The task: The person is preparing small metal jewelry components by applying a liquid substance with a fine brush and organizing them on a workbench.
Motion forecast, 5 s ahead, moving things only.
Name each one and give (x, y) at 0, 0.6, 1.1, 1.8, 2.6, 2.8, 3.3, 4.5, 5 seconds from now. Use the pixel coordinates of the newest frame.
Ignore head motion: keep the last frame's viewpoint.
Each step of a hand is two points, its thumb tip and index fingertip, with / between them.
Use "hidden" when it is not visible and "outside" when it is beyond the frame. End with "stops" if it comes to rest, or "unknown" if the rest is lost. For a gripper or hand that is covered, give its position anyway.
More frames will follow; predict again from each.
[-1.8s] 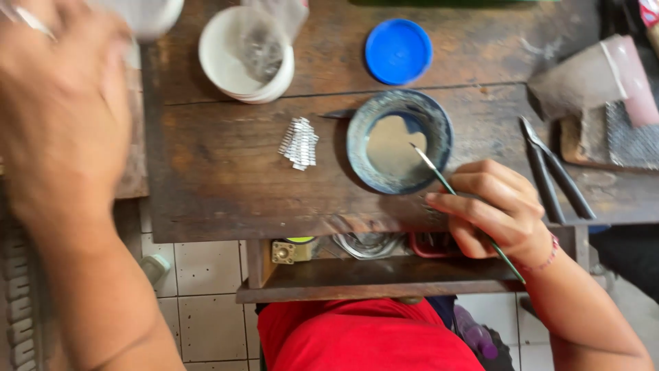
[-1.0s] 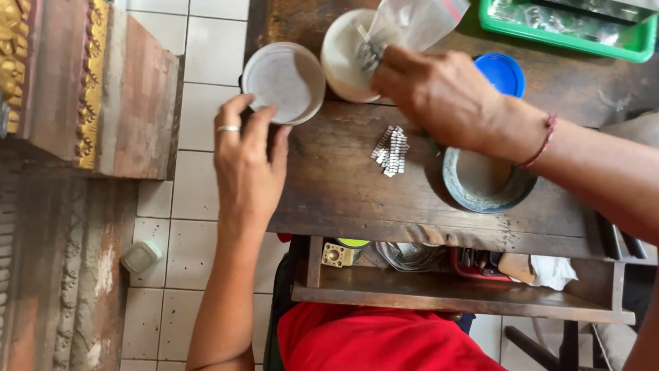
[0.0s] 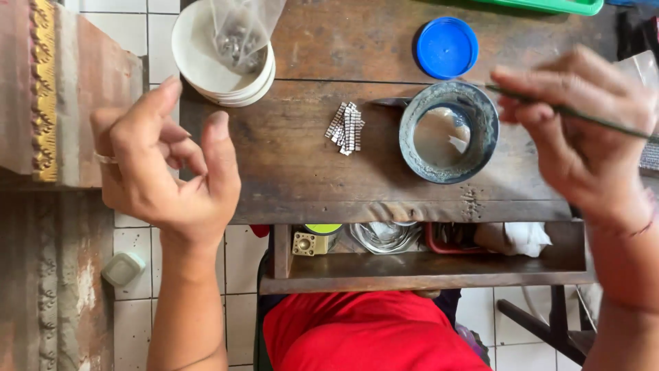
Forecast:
green fine paintbrush: (571, 111) (515, 234) (519, 224) (524, 209) (522, 200) (544, 171) (566, 152) (582, 146) (571, 157)
blue plastic lid: (447, 47) (454, 56) outside (284, 24) stops
crusty blue bowl: (449, 132) (449, 132) (449, 132) (449, 132) (449, 132) (449, 132) (449, 132) (470, 139) (466, 136)
left hand: (217, 114)/(180, 86) (491, 61)/outside (353, 30)/outside (348, 166)/(330, 118) (189, 186)/(177, 144) (226, 228)/(216, 190) (396, 162)/(410, 84) (509, 93)/(483, 84) (428, 11)/(392, 43)
right hand: (527, 101)/(499, 65) (508, 223)/(483, 198) (507, 208)/(491, 191) (492, 188)/(480, 171) (510, 174)/(486, 158) (527, 154)/(510, 141) (508, 157)/(522, 153) (533, 148)/(537, 143) (536, 160)/(536, 154)

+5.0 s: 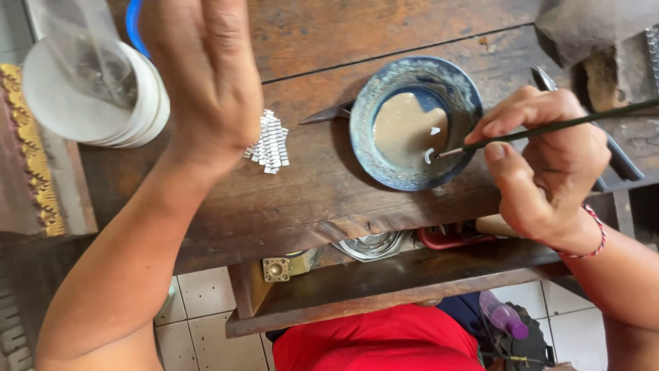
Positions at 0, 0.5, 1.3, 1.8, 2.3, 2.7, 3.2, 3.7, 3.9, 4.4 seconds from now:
green fine paintbrush: (551, 127) (505, 145) (487, 156) (482, 160) (483, 156) (488, 157) (491, 155) (492, 156) (489, 156) (484, 156)
right hand: (502, 140)/(504, 130) (485, 144)/(496, 139) (486, 154)/(491, 147) (481, 158)/(485, 150) (485, 154)/(488, 142) (486, 152)/(487, 144) (485, 152)/(488, 143) (483, 152)/(485, 146) (484, 153)/(486, 142) (482, 150)/(481, 145)

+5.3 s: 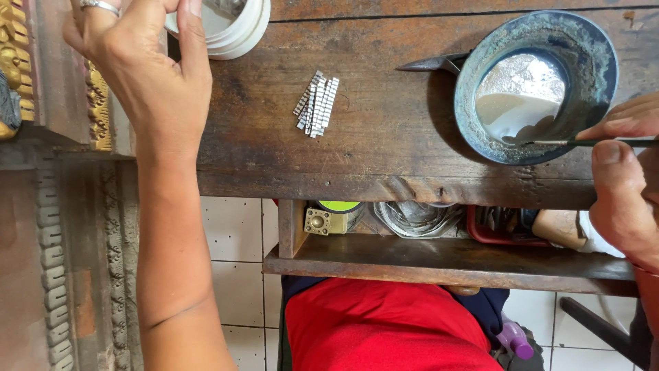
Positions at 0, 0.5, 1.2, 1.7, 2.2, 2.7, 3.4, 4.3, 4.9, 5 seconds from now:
green fine paintbrush: (597, 142) (622, 147) (385, 299) (480, 225) (598, 132) (606, 165) outside outside outside outside
small silver link strip: hidden hidden hidden hidden hidden hidden (507, 73) (590, 129) (582, 125) (576, 127)
left hand: (185, 1)/(189, 15) (198, 3)/(200, 8) (258, 151)/(253, 146) unknown
right hand: (608, 140)/(603, 127) (616, 152)/(602, 144) (343, 314)/(345, 265) (582, 261)/(539, 217) (630, 177)/(568, 132) (599, 185)/(552, 130) outside/(616, 105) (645, 112)/outside (620, 118)/(645, 117) (619, 116)/(644, 120)

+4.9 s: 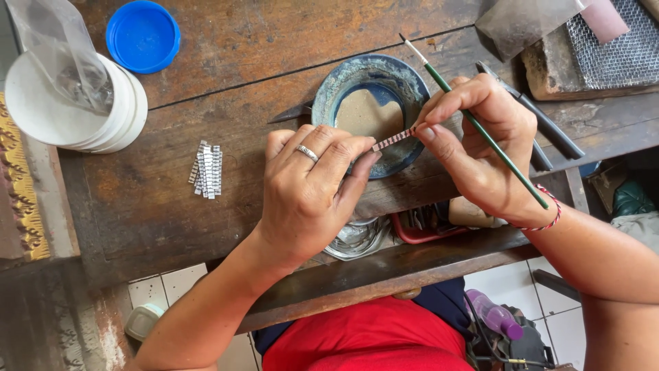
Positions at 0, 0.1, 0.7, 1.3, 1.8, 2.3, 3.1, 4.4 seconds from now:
green fine paintbrush: (474, 121) (470, 123) (519, 98) (481, 90) (477, 94) (484, 110) (496, 81) (546, 34)
small silver link strip: (394, 138) (391, 141) (318, 144) (312, 138) (320, 146) stops
left hand: (375, 148)/(369, 147) (372, 148)/(367, 141) (304, 161)/(300, 163) (294, 157)/(293, 159) (301, 161)/(298, 162) stops
right hand: (423, 125)/(437, 121) (421, 124)/(434, 123) (488, 84)/(462, 47) (452, 93)/(455, 92) (439, 117)/(455, 103) (445, 124)/(459, 122) (460, 84)/(451, 85) (480, 59)/(503, 48)

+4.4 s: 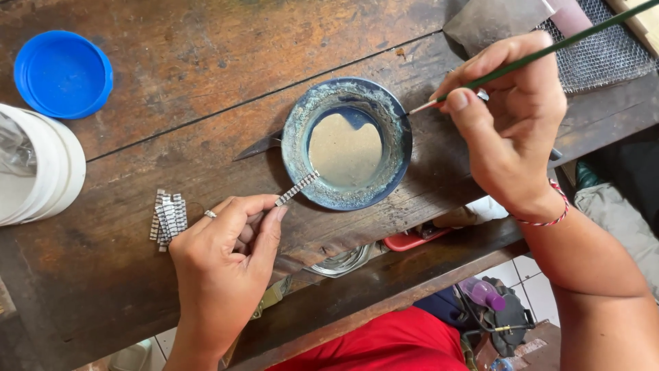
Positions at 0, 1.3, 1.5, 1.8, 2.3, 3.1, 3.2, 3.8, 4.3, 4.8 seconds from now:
green fine paintbrush: (527, 59) (471, 121) (470, 103) (470, 103) (460, 121) (476, 113) (476, 108) (475, 109) (447, 110) (465, 102)
right hand: (459, 85)/(483, 74) (405, 123)/(410, 117) (410, 115)/(429, 110) (408, 112)/(425, 112) (403, 119)/(407, 122) (410, 117)/(421, 119) (407, 114)/(416, 116) (410, 113)/(418, 119) (400, 117)/(421, 111) (396, 112)/(411, 111)

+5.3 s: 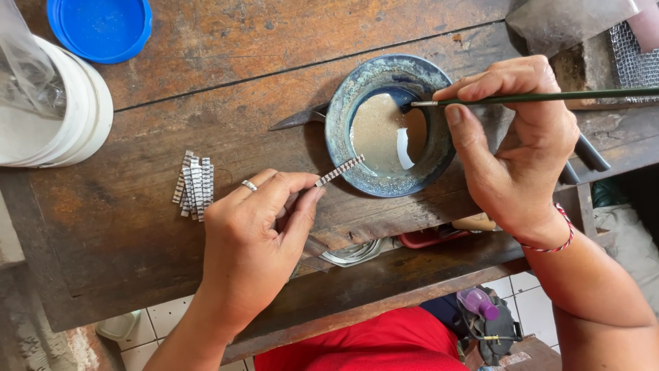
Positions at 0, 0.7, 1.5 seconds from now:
green fine paintbrush: (535, 98) (538, 101) (534, 112)

